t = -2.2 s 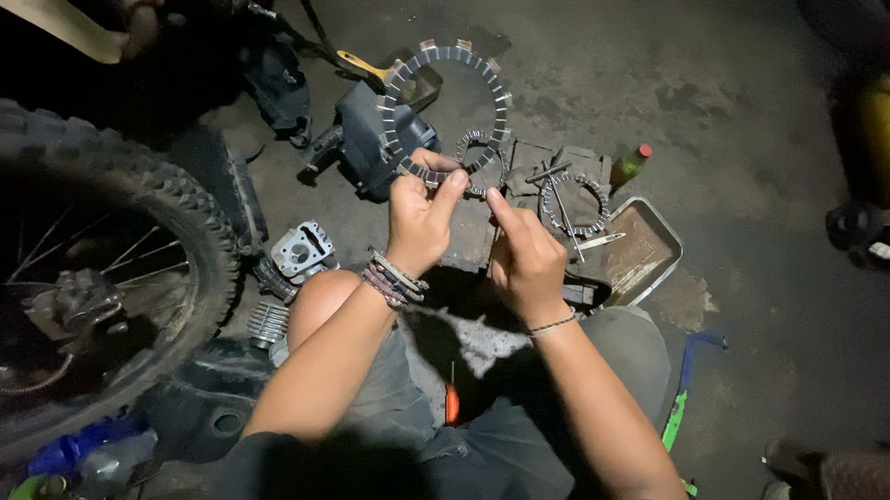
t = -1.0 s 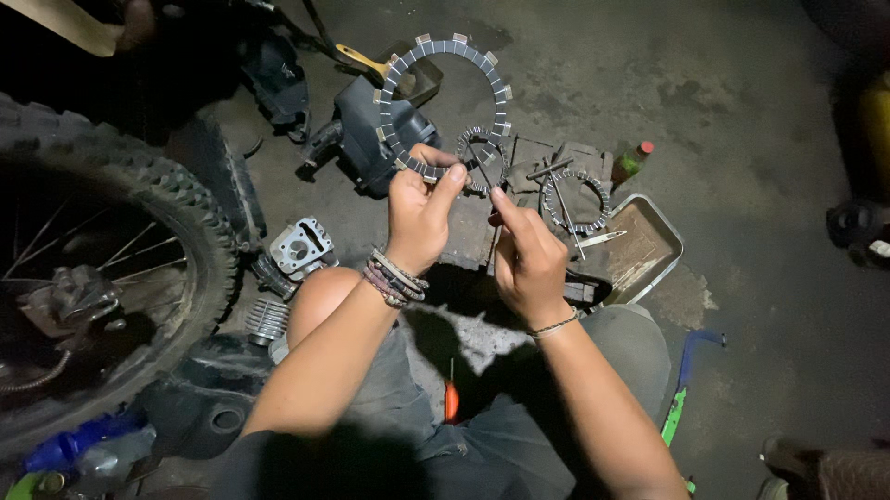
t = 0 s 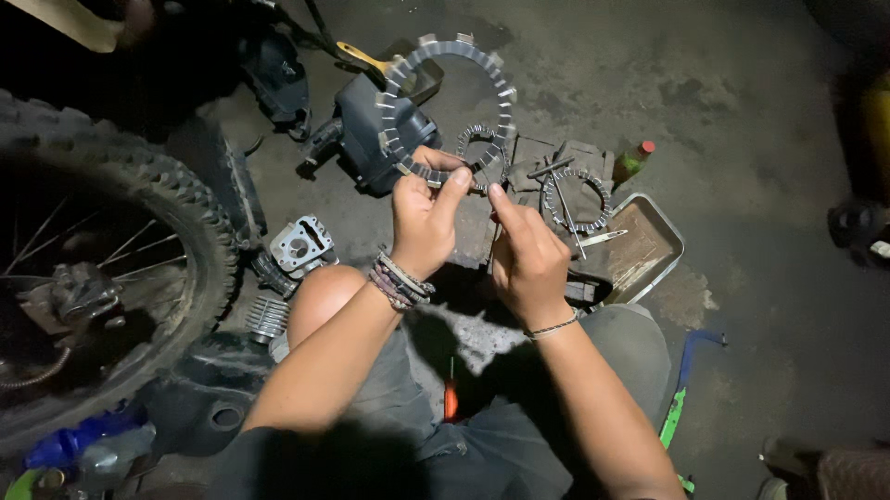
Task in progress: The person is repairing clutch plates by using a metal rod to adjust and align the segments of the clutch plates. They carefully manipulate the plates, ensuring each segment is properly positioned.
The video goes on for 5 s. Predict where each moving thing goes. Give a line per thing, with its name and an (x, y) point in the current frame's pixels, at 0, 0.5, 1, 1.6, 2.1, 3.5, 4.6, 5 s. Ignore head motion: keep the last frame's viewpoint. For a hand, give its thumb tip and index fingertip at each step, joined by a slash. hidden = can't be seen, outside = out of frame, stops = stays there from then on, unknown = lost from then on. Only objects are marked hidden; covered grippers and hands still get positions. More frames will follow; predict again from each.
large toothed clutch plate ring: (448, 110) (446, 109) (437, 103) (436, 108) (442, 109) (436, 104) (416, 98) (400, 92)
left hand: (464, 168)/(462, 168) (460, 167)/(458, 166) (456, 163)/(453, 160) (452, 161)/(450, 160) (460, 166)/(456, 163) (452, 161)/(449, 162) (441, 153)/(439, 155) (422, 144)/(421, 145)

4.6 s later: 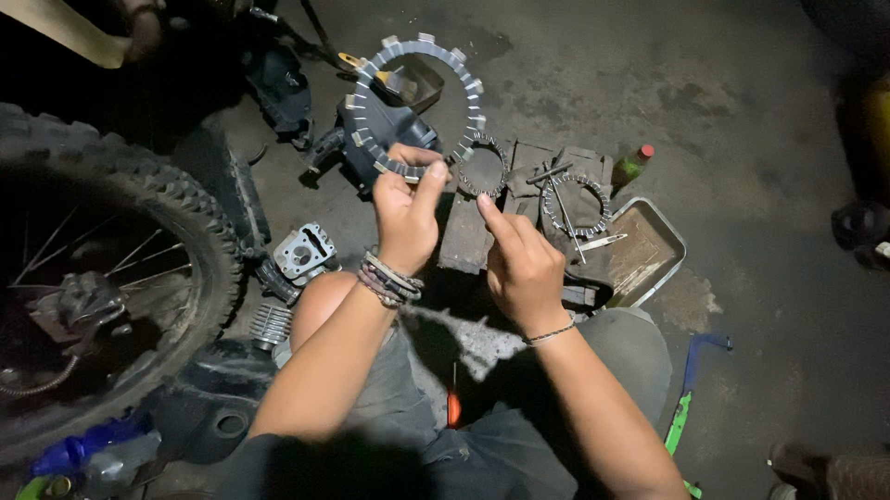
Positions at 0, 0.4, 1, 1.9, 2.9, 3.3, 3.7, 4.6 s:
large toothed clutch plate ring: (416, 107) (400, 101) (425, 109) (431, 112) (437, 116) (424, 110) (440, 114) (427, 107)
thin dark metal rod: (467, 182) (485, 172) (471, 178) (472, 177) (470, 164) (471, 173) (475, 169) (470, 177)
left hand: (441, 160)/(438, 162) (423, 152)/(422, 153) (447, 163)/(444, 161) (449, 167)/(446, 171) (456, 173)/(453, 174) (445, 167)/(445, 168) (455, 169)/(452, 171) (442, 163)/(440, 159)

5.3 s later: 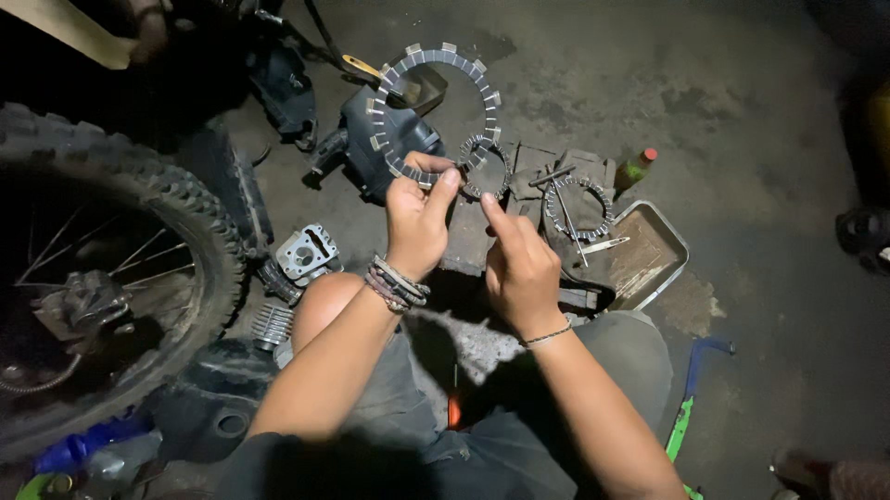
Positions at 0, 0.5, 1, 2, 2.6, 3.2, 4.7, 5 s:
large toothed clutch plate ring: (434, 115) (431, 118) (445, 120) (418, 108) (428, 115) (409, 110) (450, 128) (451, 125)
left hand: (452, 170)/(452, 167) (447, 168)/(448, 166) (461, 174)/(459, 177) (438, 166)/(438, 164) (445, 167)/(443, 167) (430, 161)/(429, 161) (465, 182)/(464, 182) (463, 180)/(462, 180)

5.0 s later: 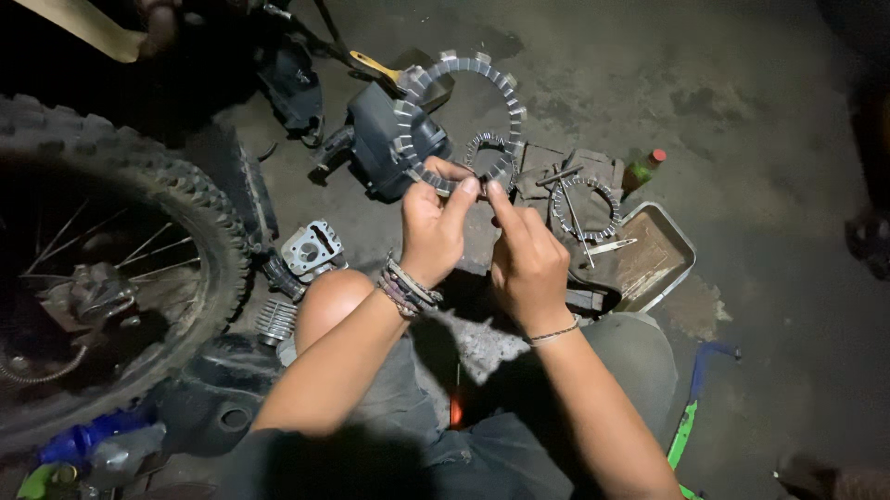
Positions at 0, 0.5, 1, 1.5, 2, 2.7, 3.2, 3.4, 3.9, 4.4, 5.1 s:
large toothed clutch plate ring: (460, 122) (457, 121) (443, 114) (406, 96) (428, 105) (466, 125) (437, 114) (447, 114) (412, 97) (434, 105) (458, 117)
left hand: (471, 178)/(470, 178) (469, 175)/(468, 177) (460, 170)/(457, 173) (428, 153)/(425, 154) (447, 163)/(444, 163) (476, 181)/(474, 181) (455, 170)/(452, 170) (461, 168)/(459, 171) (435, 156)/(418, 149) (451, 165)/(438, 160) (472, 176)/(460, 176)
right hand: (513, 229)/(493, 189) (513, 229)/(496, 191) (513, 235)/(491, 194) (517, 241)/(497, 207) (511, 238)/(491, 203) (519, 233)/(501, 194) (515, 238)/(492, 200) (515, 234)/(495, 195) (513, 242)/(496, 205) (513, 239)/(492, 204) (514, 230)/(497, 187)

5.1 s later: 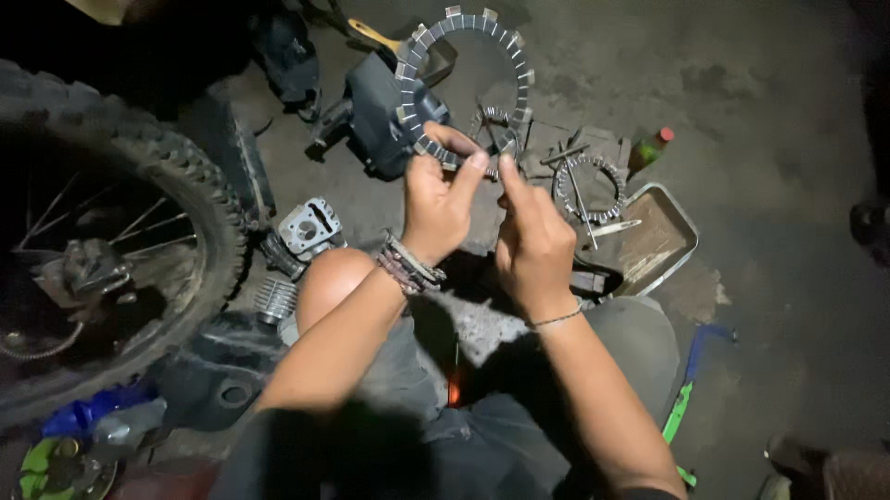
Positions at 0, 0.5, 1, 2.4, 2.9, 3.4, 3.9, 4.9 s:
large toothed clutch plate ring: (464, 87) (459, 84) (439, 78) (460, 84) (479, 96) (375, 51) (423, 69) (450, 82)
thin dark metal rod: (491, 132) (486, 130) (486, 147) (491, 148) (494, 129) (480, 161) (478, 152) (488, 143)
left hand: (478, 152)/(466, 151) (471, 147)/(463, 149) (462, 138)/(449, 142) (470, 149)/(458, 148) (486, 159)/(477, 159) (408, 112)/(399, 115) (446, 130)/(433, 130) (466, 141)/(455, 143)
right hand: (520, 209)/(504, 163) (517, 209)/(501, 165) (519, 222)/(499, 173) (519, 217)/(504, 177) (525, 208)/(509, 164) (520, 231)/(497, 188) (512, 220)/(492, 183) (515, 214)/(497, 173)

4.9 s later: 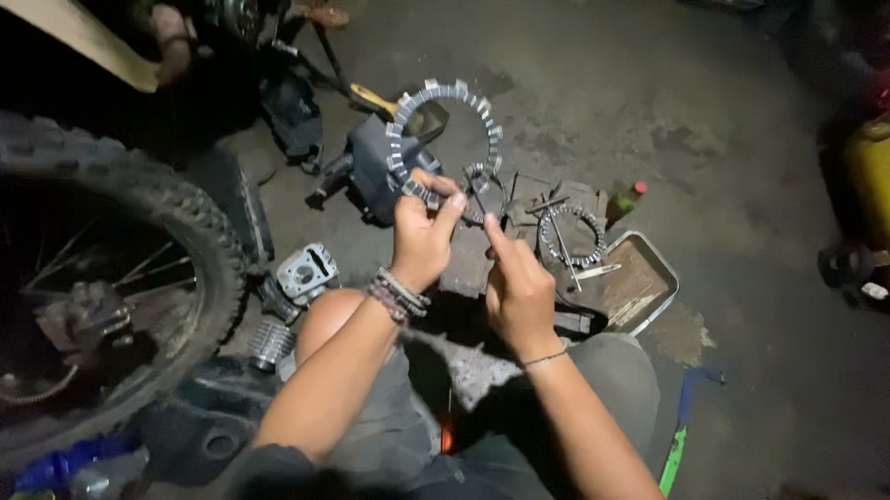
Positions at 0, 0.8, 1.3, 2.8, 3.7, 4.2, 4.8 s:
large toothed clutch plate ring: (444, 143) (385, 117) (423, 132) (391, 121) (450, 146) (466, 157) (413, 129)
thin dark metal rod: (477, 194) (469, 205) (471, 203) (469, 202) (478, 193) (477, 176) (466, 201)
left hand: (458, 193)/(448, 194) (408, 167)/(397, 169) (440, 184)/(428, 185) (415, 169)/(402, 173) (463, 197)/(454, 196) (467, 195)/(459, 200) (433, 181)/(423, 182)

